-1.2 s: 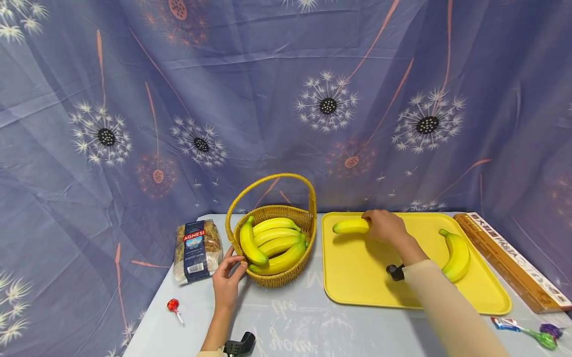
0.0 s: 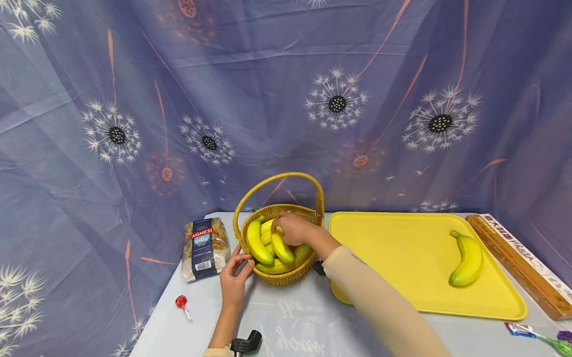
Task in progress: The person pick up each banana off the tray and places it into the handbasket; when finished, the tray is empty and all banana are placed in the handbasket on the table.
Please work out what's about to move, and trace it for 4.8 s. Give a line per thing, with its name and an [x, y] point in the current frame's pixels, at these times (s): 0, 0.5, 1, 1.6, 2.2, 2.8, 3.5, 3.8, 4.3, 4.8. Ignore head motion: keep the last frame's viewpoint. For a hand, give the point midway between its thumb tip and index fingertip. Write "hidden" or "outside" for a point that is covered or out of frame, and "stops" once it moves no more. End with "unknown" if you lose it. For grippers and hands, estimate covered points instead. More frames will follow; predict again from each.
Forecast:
yellow banana: [279, 245] [270, 239] stops
yellow banana: [471, 259] [471, 259] [471, 259] [471, 259] [471, 259] [468, 260] [451, 259] [445, 258] [414, 247] [360, 237]
right hand: [278, 236] [267, 232] [267, 232] [285, 222] [352, 225] [458, 250] unknown

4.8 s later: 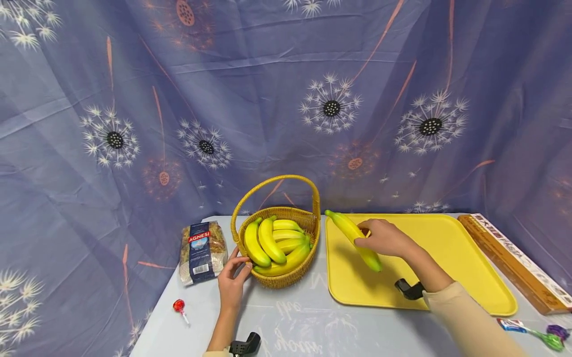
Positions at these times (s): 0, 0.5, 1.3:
yellow banana: [355, 237] [312, 228] [280, 234]
right hand: [356, 240] [311, 227] [287, 238]

